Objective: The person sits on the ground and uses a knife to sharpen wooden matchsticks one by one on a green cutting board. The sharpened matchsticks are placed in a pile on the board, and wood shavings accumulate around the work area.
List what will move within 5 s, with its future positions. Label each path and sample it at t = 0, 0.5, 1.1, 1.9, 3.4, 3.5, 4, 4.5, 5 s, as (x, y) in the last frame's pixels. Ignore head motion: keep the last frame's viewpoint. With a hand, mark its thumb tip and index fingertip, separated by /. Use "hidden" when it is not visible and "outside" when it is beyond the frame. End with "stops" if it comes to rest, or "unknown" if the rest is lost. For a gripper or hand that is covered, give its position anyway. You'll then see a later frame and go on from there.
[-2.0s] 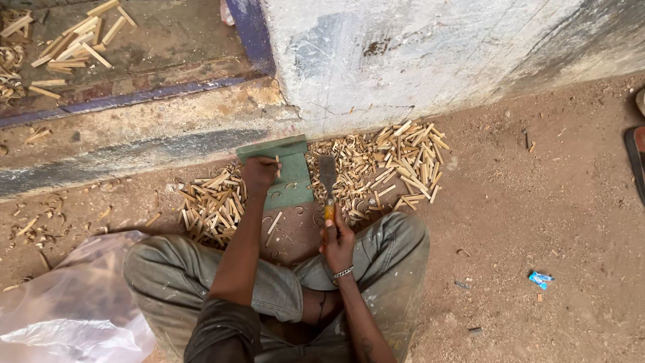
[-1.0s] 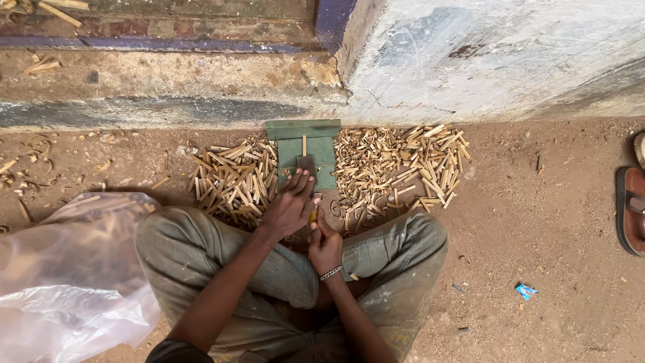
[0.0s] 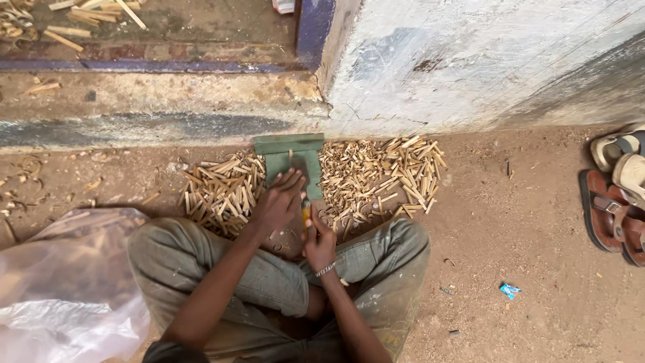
wide chisel knife with yellow handle: (303, 193) (303, 202) (311, 188) (302, 206) (316, 204) (311, 209) (280, 213) (261, 207) (262, 207)
left hand: (301, 193)/(302, 176) (303, 203)/(301, 186) (284, 167)/(285, 155) (283, 170)/(289, 167) (293, 162)/(287, 161) (283, 160)/(280, 154) (299, 183)/(311, 172) (361, 194)/(366, 183) (369, 201)/(367, 197)
right hand: (308, 221)/(311, 203) (307, 227)/(312, 212) (320, 208)/(318, 195) (306, 232)/(310, 214) (323, 229)/(323, 213) (316, 232)/(316, 216) (281, 230)/(287, 213) (255, 244)/(260, 229) (263, 236)/(268, 224)

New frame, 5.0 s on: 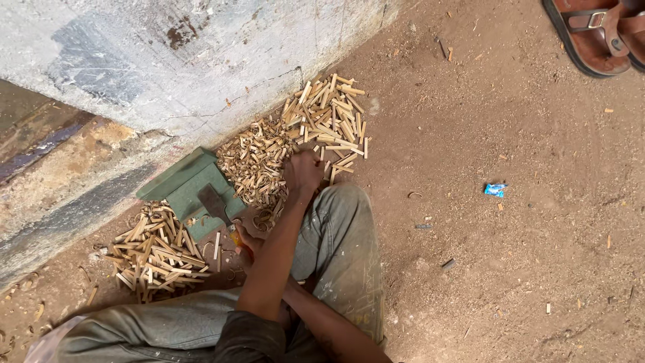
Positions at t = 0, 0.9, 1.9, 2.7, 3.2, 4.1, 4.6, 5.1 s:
wide chisel knife with yellow handle: (228, 222) (261, 202) (262, 209) (255, 189) (264, 201) (242, 181) (267, 181) (261, 189)
small wooden stick: hidden (206, 174) (217, 176) (217, 176) (217, 176) (210, 169) (207, 165) (218, 184)
left hand: (323, 160)/(321, 157) (214, 167)/(214, 172) (265, 211)/(252, 198) (252, 187)/(239, 172) (269, 203)/(252, 188) (227, 172)/(227, 164) (219, 158)/(212, 155) (218, 168)/(218, 166)
right hand: (244, 247)/(243, 234) (271, 227)/(269, 204) (280, 236)/(276, 214) (272, 211)/(268, 194) (279, 224)/(274, 204) (256, 190)/(251, 177) (281, 199)/(277, 182) (273, 208)/(269, 189)

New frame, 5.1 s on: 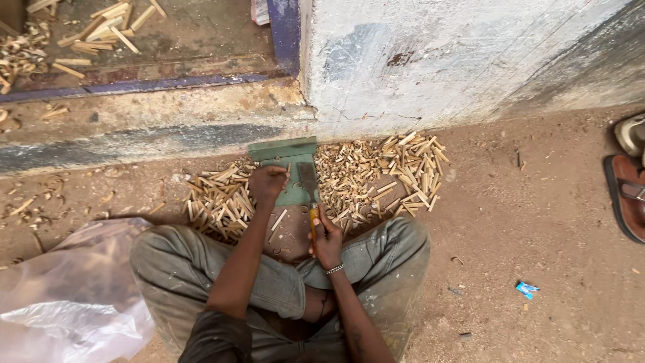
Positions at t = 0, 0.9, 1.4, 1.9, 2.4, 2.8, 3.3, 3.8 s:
wide chisel knife with yellow handle: (312, 200) (309, 213) (309, 210) (322, 196) (295, 207) (280, 205) (279, 208) (306, 205)
small wooden stick: (286, 177) (297, 169) (297, 169) (284, 171) hidden hidden hidden hidden
small wooden stick: hidden hidden hidden hidden hidden hidden (373, 197) (280, 166)
left hand: (292, 165)/(293, 164) (307, 211)/(304, 192) (309, 203)/(307, 186) (289, 163)/(288, 155) (233, 203)/(226, 198) (369, 196)/(375, 186) (372, 200)/(373, 192) (290, 166)/(280, 162)
right hand: (315, 221)/(318, 204) (312, 239)/(317, 222) (313, 234)/(318, 218) (327, 219)/(329, 204) (296, 230)/(302, 212) (277, 234)/(287, 216) (277, 234)/(286, 213) (304, 229)/(311, 213)

